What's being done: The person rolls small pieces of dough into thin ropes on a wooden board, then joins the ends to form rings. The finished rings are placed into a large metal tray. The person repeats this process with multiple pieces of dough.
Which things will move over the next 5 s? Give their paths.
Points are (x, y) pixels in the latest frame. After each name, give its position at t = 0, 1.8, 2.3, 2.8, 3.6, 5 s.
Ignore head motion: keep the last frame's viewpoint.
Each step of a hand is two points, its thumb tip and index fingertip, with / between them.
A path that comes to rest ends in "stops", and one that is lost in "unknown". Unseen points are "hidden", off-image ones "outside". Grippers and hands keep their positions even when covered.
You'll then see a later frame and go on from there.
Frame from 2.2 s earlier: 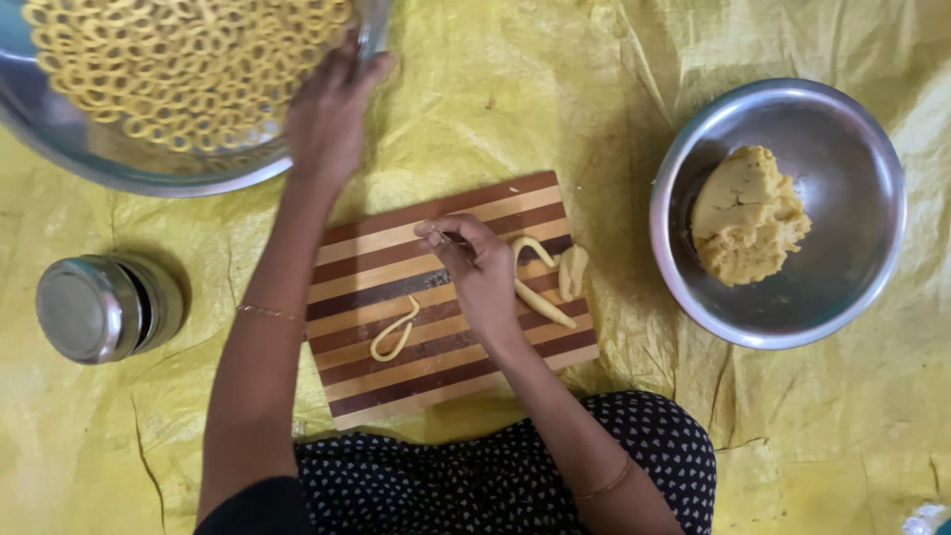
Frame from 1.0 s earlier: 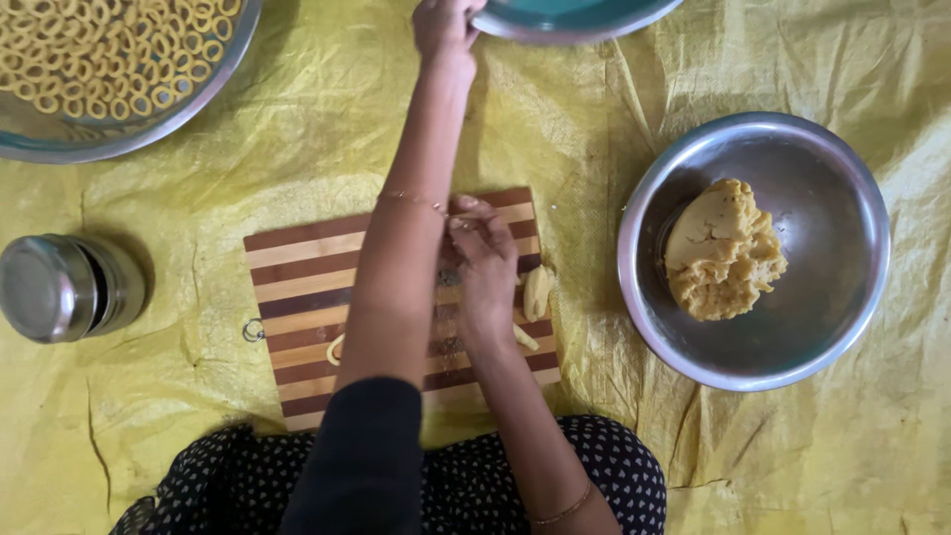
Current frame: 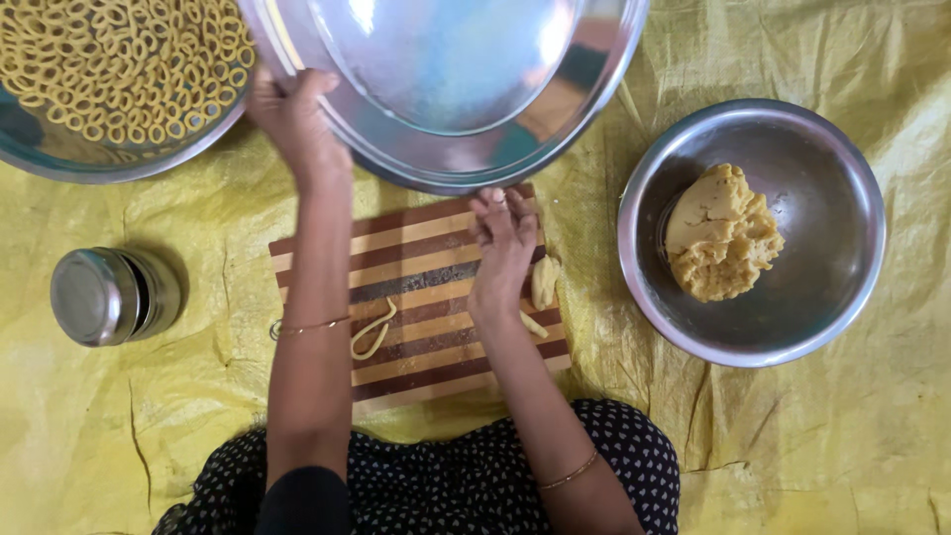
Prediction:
large empty steel tray: (446, 74) (286, 130) (294, 143) (426, 59) (482, 41) (479, 66)
left hand: (326, 79)/(305, 63) (457, 66)/outside (236, 260)/(55, 210) (467, 324)/(462, 297) (379, 146)/(355, 116) (480, 191)/(452, 185)
right hand: (495, 197)/(502, 186) (546, 228)/(547, 206) (564, 237)/(580, 200) (594, 201)/(593, 177) (701, 192)/(733, 166) (689, 153)/(710, 123)

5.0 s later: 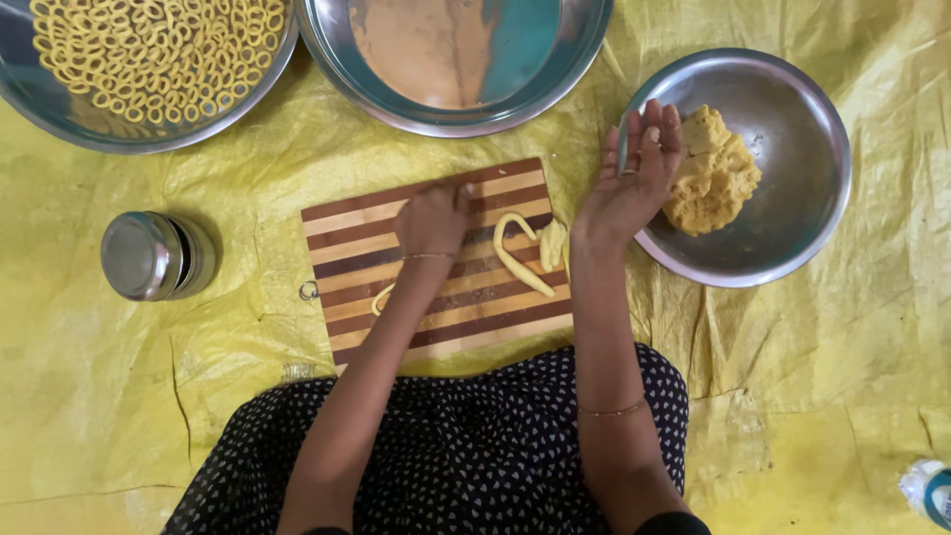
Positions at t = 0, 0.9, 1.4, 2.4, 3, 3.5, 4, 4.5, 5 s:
thin dough rope: (382, 299) (382, 299) (382, 299) (396, 300) (411, 298) (425, 300) (455, 311) (432, 275) (442, 320)
left hand: (473, 191)/(448, 189) (505, 236)/(481, 161) (312, 286)/(330, 239) (391, 306)/(381, 270) (377, 313)/(381, 298) (366, 315)/(377, 305) (344, 298)/(354, 292) (300, 299)/(305, 287) (321, 293)/(323, 282)
right hand: (657, 135)/(674, 110) (635, 134)/(646, 109) (615, 188)/(616, 169) (409, 302)/(413, 292) (451, 304)/(442, 294) (475, 298)/(477, 289) (368, 312)/(373, 270) (333, 247)/(343, 197) (350, 343)/(358, 292)

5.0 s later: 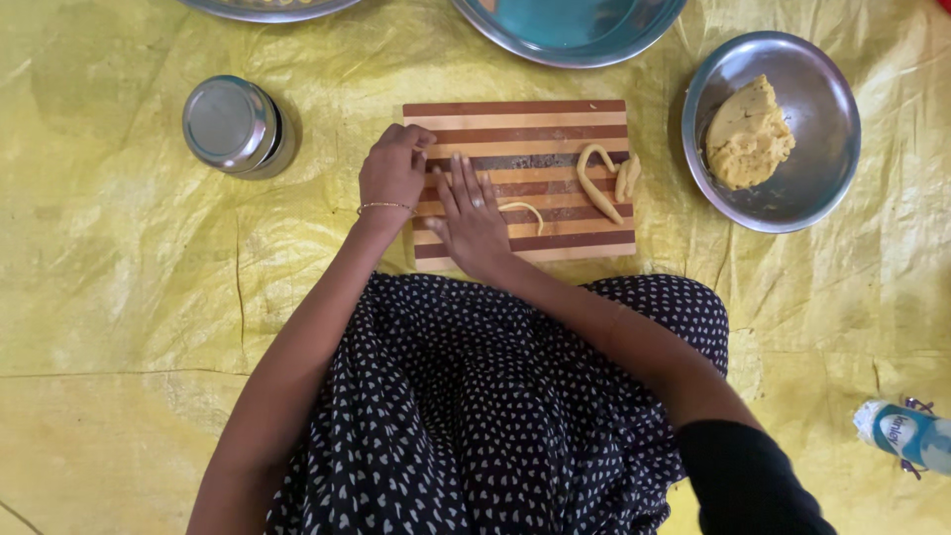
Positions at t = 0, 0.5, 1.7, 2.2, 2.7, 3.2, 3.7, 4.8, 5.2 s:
thin dough rope: (516, 207) (505, 177) (488, 178) (488, 177) (486, 187) (492, 188) (496, 188) (502, 221) (502, 221)
small dough ring: hidden hidden hidden hidden hidden (477, 178) (479, 180) (460, 152) (464, 156)
left hand: (420, 156)/(428, 144) (398, 160)/(408, 147) (468, 191)/(478, 186) (464, 180)/(467, 178) (468, 185)/(469, 174) (473, 188)/(481, 177) (475, 190)/(482, 181) (464, 159)/(462, 159) (463, 154)/(467, 157)
right hand: (428, 217)/(441, 170) (409, 150)/(420, 98) (505, 178)/(501, 167) (505, 183)/(497, 166) (494, 201)/(489, 162) (492, 190)/(501, 153) (494, 189)/(501, 152) (474, 217)/(457, 203) (475, 214)/(462, 198)

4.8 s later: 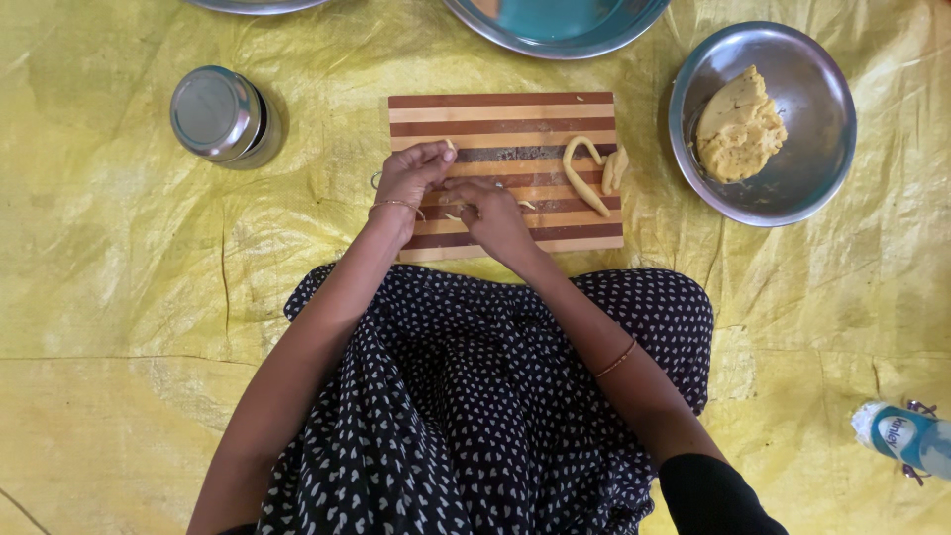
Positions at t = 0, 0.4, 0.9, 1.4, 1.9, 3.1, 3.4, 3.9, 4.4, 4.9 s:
large steel tray of dough rings: (259, 4) (259, 4) (259, 4) (259, 4) (259, 4) (259, 4) (259, 4) (259, 4) (259, 4) outside
large empty steel tray: (557, 24) (557, 24) (557, 24) (557, 24) (557, 24) (557, 24) (557, 24) (557, 24) outside outside
small dough ring: (449, 147) (453, 150) (450, 153) (443, 150) (458, 168) (467, 180) (480, 169) (470, 131) (494, 102) (496, 93)
left hand: (452, 154)/(451, 153) (451, 149)/(456, 151) (448, 153)/(453, 149) (440, 149)/(444, 149) (454, 176)/(456, 169) (448, 173)/(446, 160) (422, 156)/(425, 147) (328, 198)/(352, 177) (487, 37)/(460, 38) outside
right hand: (462, 212)/(444, 197) (463, 209)/(450, 193) (462, 206)/(451, 191) (466, 205)/(452, 189) (476, 193)/(470, 163) (481, 182)/(474, 175) (497, 172)/(490, 165) (485, 136)/(476, 126) (510, 108)/(500, 98) (511, 99)/(504, 86)

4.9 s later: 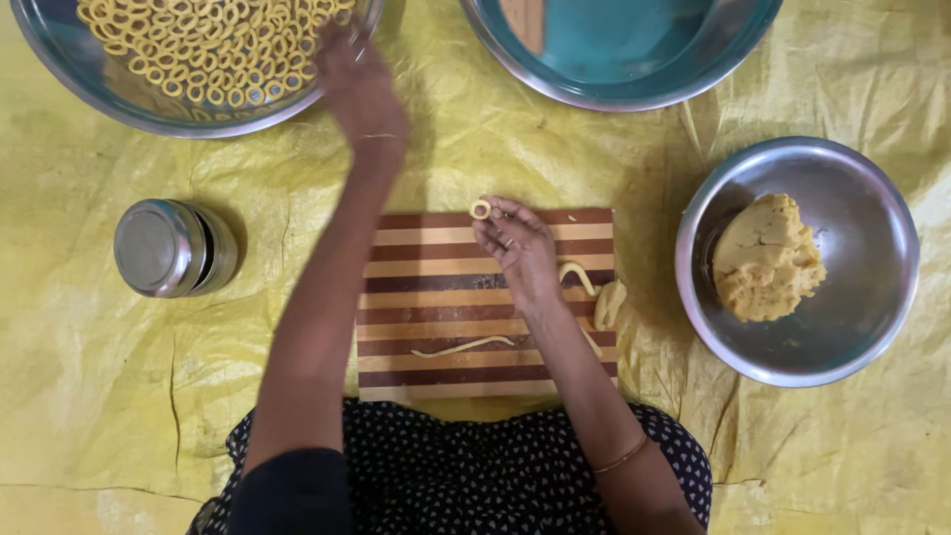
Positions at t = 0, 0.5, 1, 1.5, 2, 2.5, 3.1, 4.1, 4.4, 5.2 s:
large steel tray of dough rings: (196, 53) (267, 81) (259, 125) stops
thin dough rope: (464, 346) (464, 346) (464, 346) (464, 346) (464, 346) (464, 346) (458, 342) (501, 338) (466, 324) hidden
small dough ring: (480, 210) (478, 205) (464, 190) (401, 101) (397, 116) hidden hidden hidden hidden hidden
left hand: (359, 69)/(349, 30) (413, 167)/(425, 136) (459, 187)/(470, 175) (394, 104)/(402, 94) (389, 104)/(400, 99) (422, 332)/(429, 309) (411, 334)/(417, 325) (486, 337)/(493, 331) (442, 318)/(456, 314) (505, 242)/(458, 188)
right hand: (497, 217)/(490, 200) (495, 215)/(490, 197) (499, 214)/(494, 200) (498, 208)/(491, 195) (497, 208)/(491, 194) (500, 205)/(497, 193) (488, 222)/(482, 216) (511, 214)/(505, 208) (518, 210)/(511, 204) (531, 211)/(527, 203)

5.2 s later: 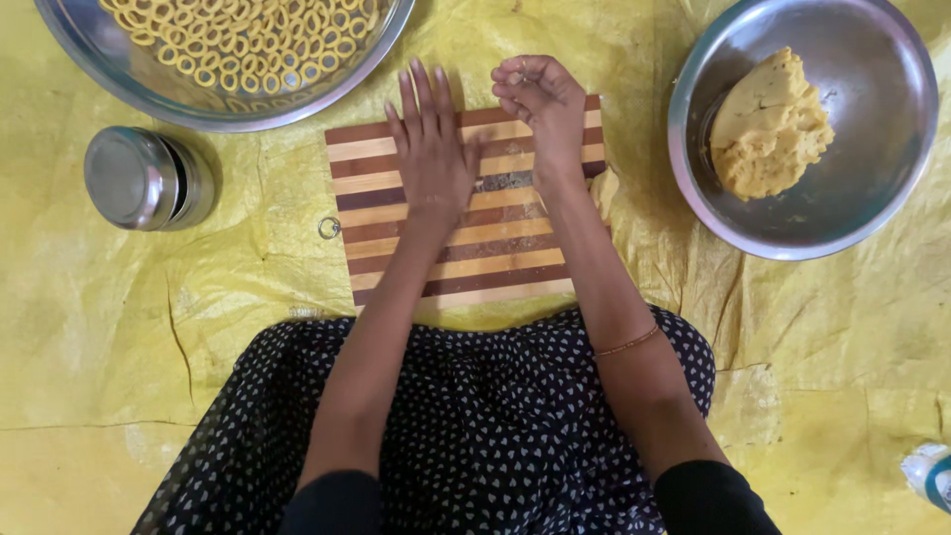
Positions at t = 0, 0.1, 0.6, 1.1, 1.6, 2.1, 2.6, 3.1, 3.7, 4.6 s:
thin dough rope: hidden hidden hidden hidden (471, 233) (471, 209) (467, 189) (477, 245) (491, 210) (458, 229)
left hand: (493, 127)/(439, 70) (489, 105)/(436, 49) (508, 188)/(460, 143) (511, 208)/(462, 158) (461, 210)/(401, 178) (470, 161)/(408, 116) (451, 103)/(389, 66) (468, 226)/(410, 193) (495, 125)/(438, 77) (508, 175)/(461, 115)

